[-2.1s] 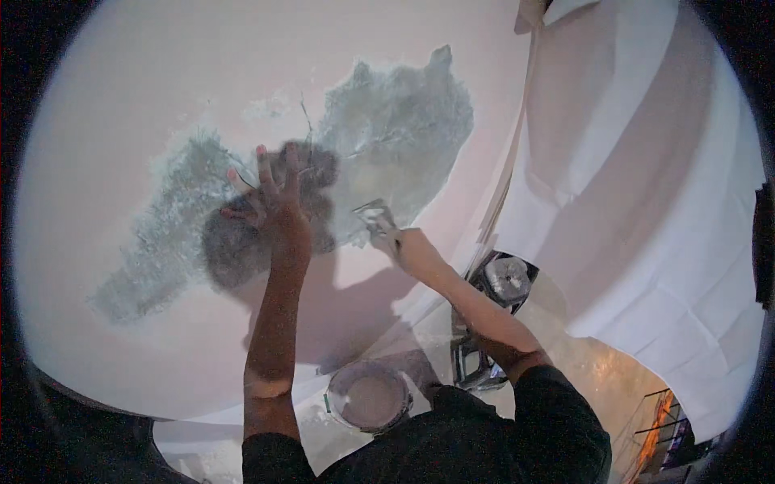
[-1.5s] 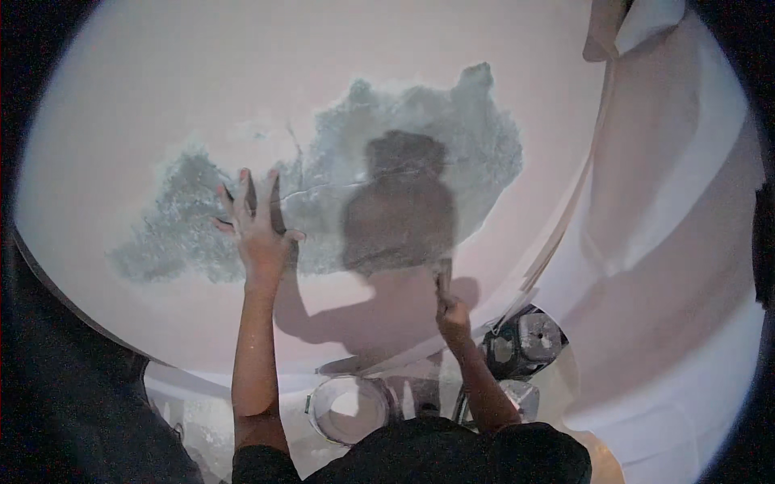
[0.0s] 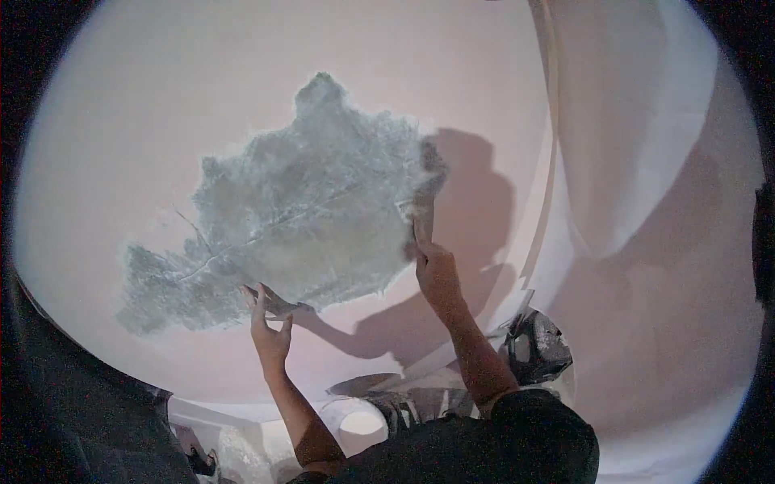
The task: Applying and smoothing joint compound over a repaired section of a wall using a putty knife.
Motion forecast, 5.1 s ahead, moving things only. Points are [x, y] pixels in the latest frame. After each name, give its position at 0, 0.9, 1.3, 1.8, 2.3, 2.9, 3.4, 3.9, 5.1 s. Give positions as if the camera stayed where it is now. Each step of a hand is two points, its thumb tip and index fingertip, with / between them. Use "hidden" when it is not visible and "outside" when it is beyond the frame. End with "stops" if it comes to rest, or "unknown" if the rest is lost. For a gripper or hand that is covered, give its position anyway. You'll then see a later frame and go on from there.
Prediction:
metal putty knife: [419, 226] [423, 223] [416, 197] [407, 174] [398, 168] [382, 165] [376, 202] [339, 300] [290, 237]
left hand: [286, 321]/[260, 287] [282, 319]/[256, 289] [281, 315]/[258, 287] [278, 312]/[261, 285] [287, 302]/[271, 291] [282, 303]/[262, 287] [296, 304]/[263, 278] [302, 314]/[279, 283] [248, 354]/[225, 327]
right hand: [419, 247]/[416, 233] [430, 255]/[432, 256] [428, 227]/[414, 190] [415, 213]/[408, 180] [408, 202]/[395, 160] [384, 191]/[381, 173] [384, 229]/[376, 196] [369, 301]/[345, 313] [298, 265]/[306, 265]

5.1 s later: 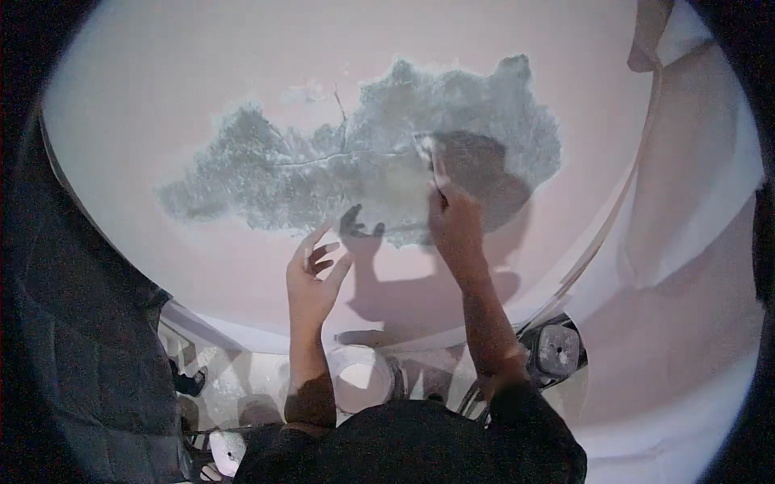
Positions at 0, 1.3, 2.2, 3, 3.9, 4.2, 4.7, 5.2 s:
metal putty knife: [434, 163] [406, 127] [401, 125] [538, 163] [508, 129] [502, 121] [499, 120] [508, 139]
left hand: [349, 258]/[329, 225] [329, 231]/[310, 190] [327, 228]/[311, 188] [328, 225]/[305, 186] [331, 228]/[314, 180] [329, 234]/[310, 186] [338, 213]/[328, 162] [395, 160]/[424, 115]
right hand: [434, 190]/[435, 193] [398, 155]/[406, 125] [390, 153]/[392, 147] [555, 180]/[532, 195] [502, 147]/[505, 144] [499, 139]/[501, 145] [494, 138]/[497, 147] [506, 162]/[506, 156]

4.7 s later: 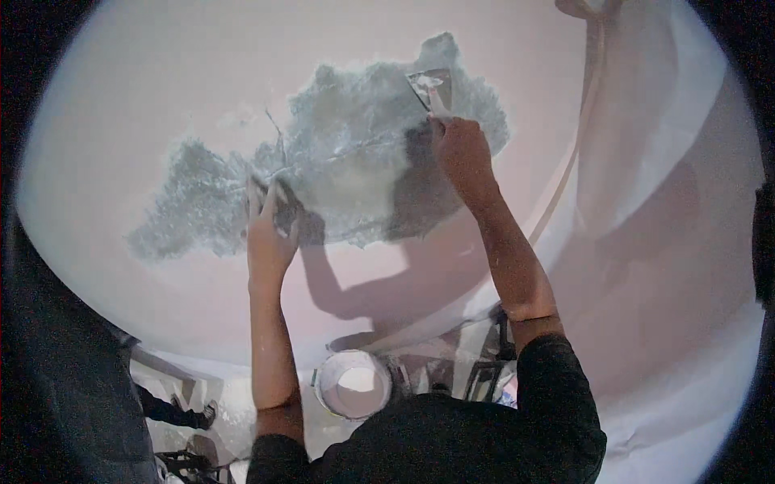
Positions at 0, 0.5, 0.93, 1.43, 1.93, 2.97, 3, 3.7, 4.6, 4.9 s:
metal putty knife: [436, 103] [449, 120] [434, 126] [463, 156] [419, 258] [414, 253] [417, 250] [422, 196] [413, 228] [423, 207]
left hand: [294, 224]/[275, 177] [340, 162]/[359, 112] [346, 163]/[362, 112] [358, 170]/[363, 120] [395, 288]/[387, 268] [427, 280]/[425, 270] [435, 280]/[434, 271] [430, 212]/[435, 228] [422, 250]/[425, 257] [419, 278]/[415, 259]
right hand: [433, 121]/[440, 130] [451, 142]/[450, 136] [440, 154]/[428, 130] [462, 181]/[461, 155] [418, 275]/[429, 246] [428, 293]/[425, 282] [427, 291]/[425, 277] [434, 238]/[431, 226] [424, 279]/[418, 263] [443, 247]/[439, 238]

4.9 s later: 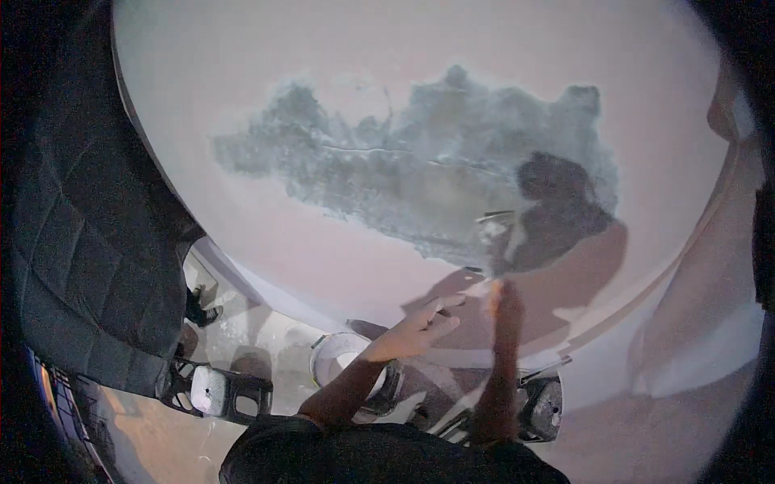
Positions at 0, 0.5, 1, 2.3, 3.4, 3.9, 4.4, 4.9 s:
metal putty knife: [496, 248] [396, 171] [392, 178] [489, 247] [536, 230] [570, 179] [552, 161] [529, 155]
left hand: [454, 317]/[462, 296] [296, 310]/[304, 299] [257, 280]/[258, 276] [283, 220]/[280, 221] [298, 292]/[295, 288] [400, 298]/[398, 294] [398, 299]/[395, 296] [361, 304]/[358, 300]
right hand: [496, 296]/[496, 285] [415, 186]/[424, 182] [388, 185]/[415, 195] [477, 289]/[502, 287] [519, 250]/[513, 254] [556, 209]/[549, 221] [531, 200]/[534, 208] [513, 189]/[514, 193]

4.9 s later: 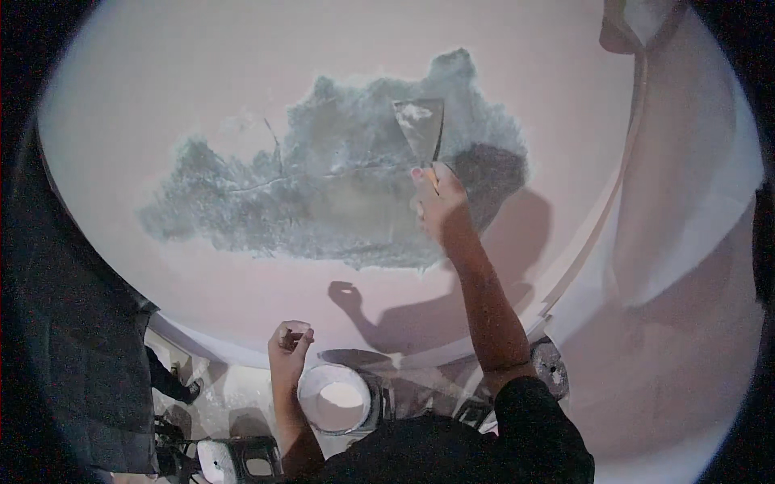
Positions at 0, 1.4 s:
metal putty knife: [423, 139] [333, 155]
left hand: [309, 333]/[306, 330] [235, 368]/[232, 365]
right hand: [415, 176]/[419, 180] [340, 173]/[337, 194]

